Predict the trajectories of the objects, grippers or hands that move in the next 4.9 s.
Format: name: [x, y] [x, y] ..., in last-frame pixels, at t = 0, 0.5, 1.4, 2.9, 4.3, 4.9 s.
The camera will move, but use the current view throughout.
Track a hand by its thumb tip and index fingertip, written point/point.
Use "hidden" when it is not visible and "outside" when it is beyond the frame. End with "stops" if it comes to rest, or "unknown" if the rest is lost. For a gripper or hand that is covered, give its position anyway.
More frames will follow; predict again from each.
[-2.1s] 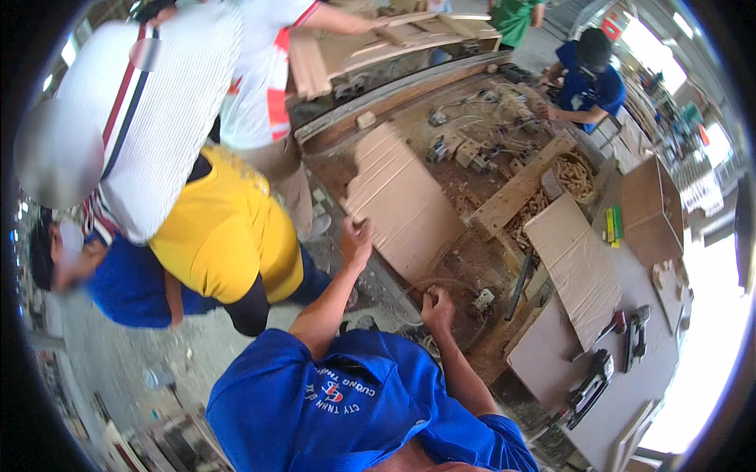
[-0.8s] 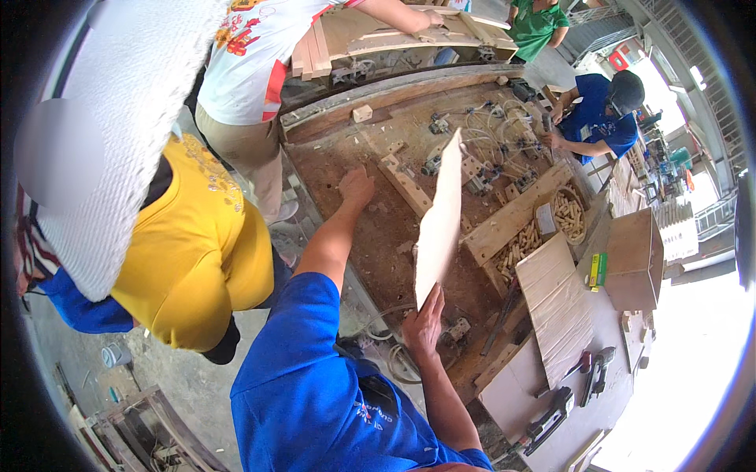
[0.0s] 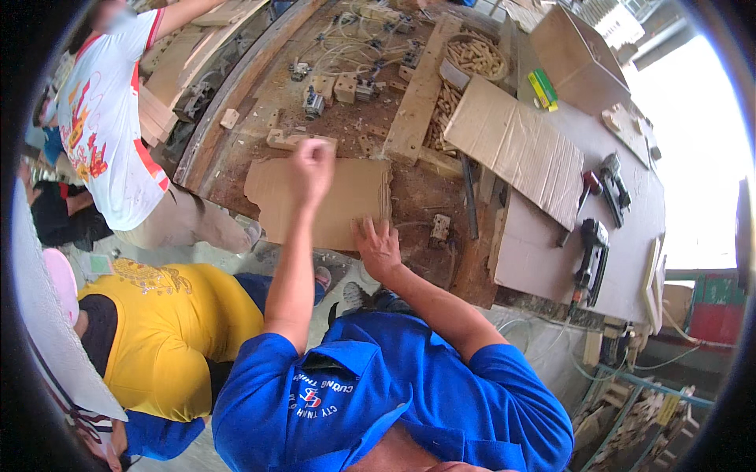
torn brown cardboard sheet: [321, 206] [318, 200] [304, 193] [300, 187] stops
left hand: [328, 147]/[325, 145] [272, 212]/[251, 208] [268, 223]/[249, 221] [310, 255]/[305, 257] [301, 251]/[295, 252] [310, 262]/[309, 262]
right hand: [368, 248]/[357, 223] [360, 250]/[348, 224] [335, 254]/[328, 224] [283, 216]/[287, 185] [278, 214]/[284, 182] [289, 222]/[293, 193]

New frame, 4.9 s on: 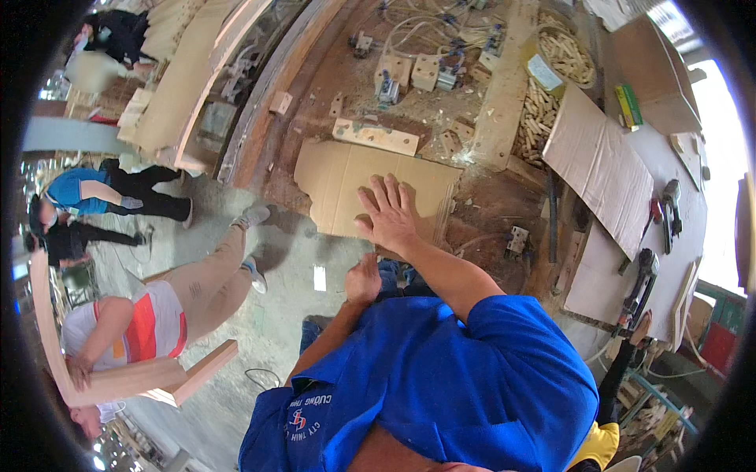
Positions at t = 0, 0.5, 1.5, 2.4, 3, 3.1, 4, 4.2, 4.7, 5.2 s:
small wooden dowel: hidden [313, 224] [317, 214] [320, 214] hidden hidden [342, 184] [345, 184] hidden hidden
left hand: [380, 263]/[379, 262] [322, 220]/[322, 221] [325, 209]/[324, 205] [332, 222]/[317, 207] [340, 221]/[342, 171] [344, 215]/[344, 168] [347, 187]/[346, 166] [352, 189]/[353, 168] [400, 220]/[408, 203] [368, 182]/[370, 171]
right hand: [360, 222]/[363, 190] [362, 215]/[362, 184] [367, 212]/[368, 181] [360, 207]/[364, 177] [359, 208]/[367, 177] [358, 203]/[368, 172] [400, 216]/[433, 199] [399, 215]/[430, 197] [398, 207]/[401, 204] [571, 163]/[559, 162]

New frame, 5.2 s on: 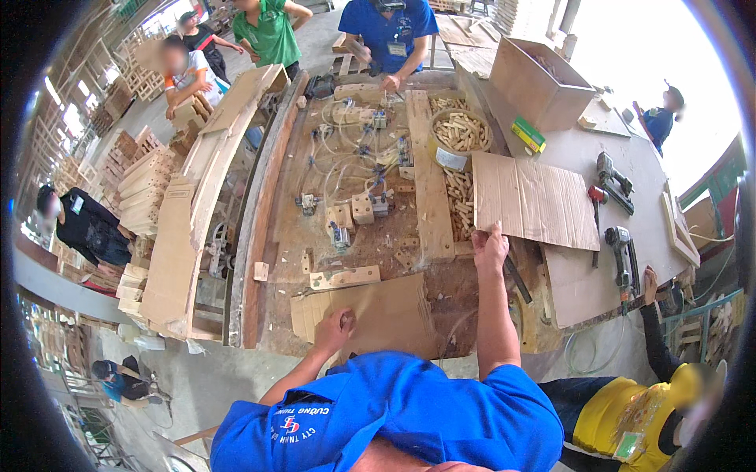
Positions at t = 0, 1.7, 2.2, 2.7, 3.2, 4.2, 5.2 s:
rectangular creased cardboard sheet: [534, 201] [311, 125] stops
left hand: [353, 318]/[351, 309] [384, 320]/[382, 305] [355, 313]/[350, 302] [350, 322]/[344, 304] stops
right hand: [500, 219]/[491, 225] [438, 283]/[436, 281] [521, 232]/[520, 234] [493, 256]/[480, 251] [381, 351]/[367, 320] [405, 322]/[409, 318] [396, 325]/[396, 304]

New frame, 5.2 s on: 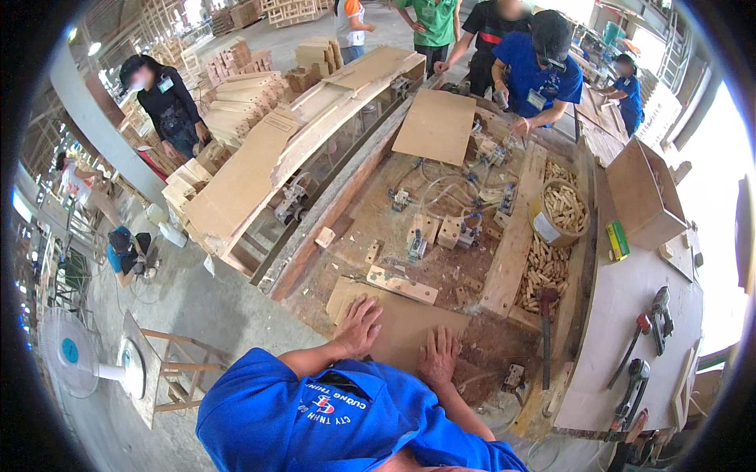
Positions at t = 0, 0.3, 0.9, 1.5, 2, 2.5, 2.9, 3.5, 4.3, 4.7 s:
left hand: [381, 326]/[384, 306] [380, 327]/[383, 307] [380, 324]/[385, 304] [395, 320]/[395, 313] [410, 310]/[411, 313] [413, 311]/[416, 315] [411, 317]/[410, 317] [377, 326]/[379, 307] stops
right hand: [422, 349]/[433, 331] [419, 346]/[431, 327] [416, 344]/[429, 325] [409, 337]/[416, 324] [403, 332]/[408, 324] [408, 333]/[412, 321] [418, 340]/[419, 332] [593, 353]/[603, 349] stops

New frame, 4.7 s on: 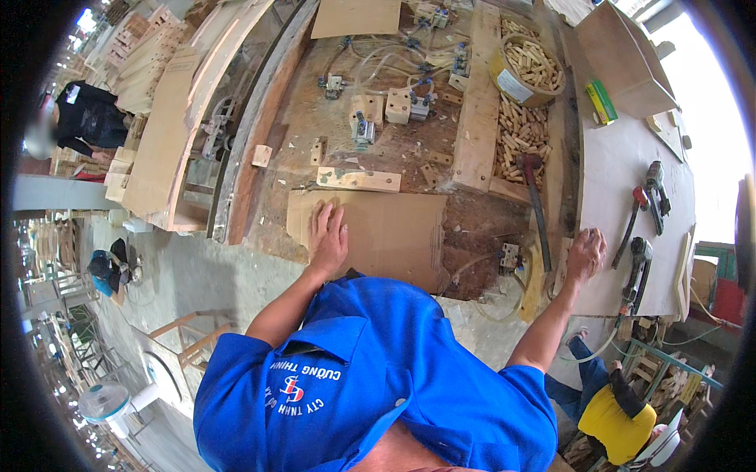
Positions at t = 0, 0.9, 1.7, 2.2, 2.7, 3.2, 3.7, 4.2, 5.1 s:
right hand: [587, 229]/[597, 227] [507, 198]/[511, 183] [456, 199]/[453, 185] [431, 197]/[434, 182] [419, 188]/[424, 175] [389, 219]/[391, 190] [394, 240]/[390, 218] [394, 238]/[391, 217] [394, 235]/[395, 213]

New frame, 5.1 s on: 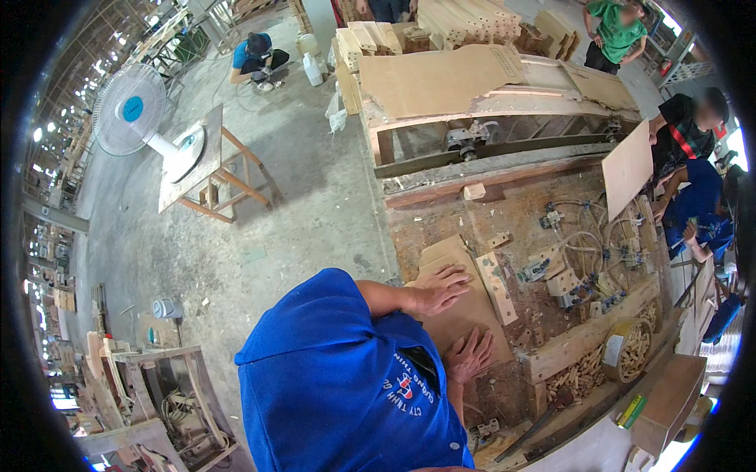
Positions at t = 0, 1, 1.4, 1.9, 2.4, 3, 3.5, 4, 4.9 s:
right hand: [463, 337]/[479, 328] [463, 338]/[480, 327] [462, 339]/[479, 328] [460, 339]/[476, 329] [461, 338]/[476, 327] [460, 337]/[475, 327] [460, 337]/[475, 326] [457, 339]/[473, 326] [403, 320]/[413, 320]

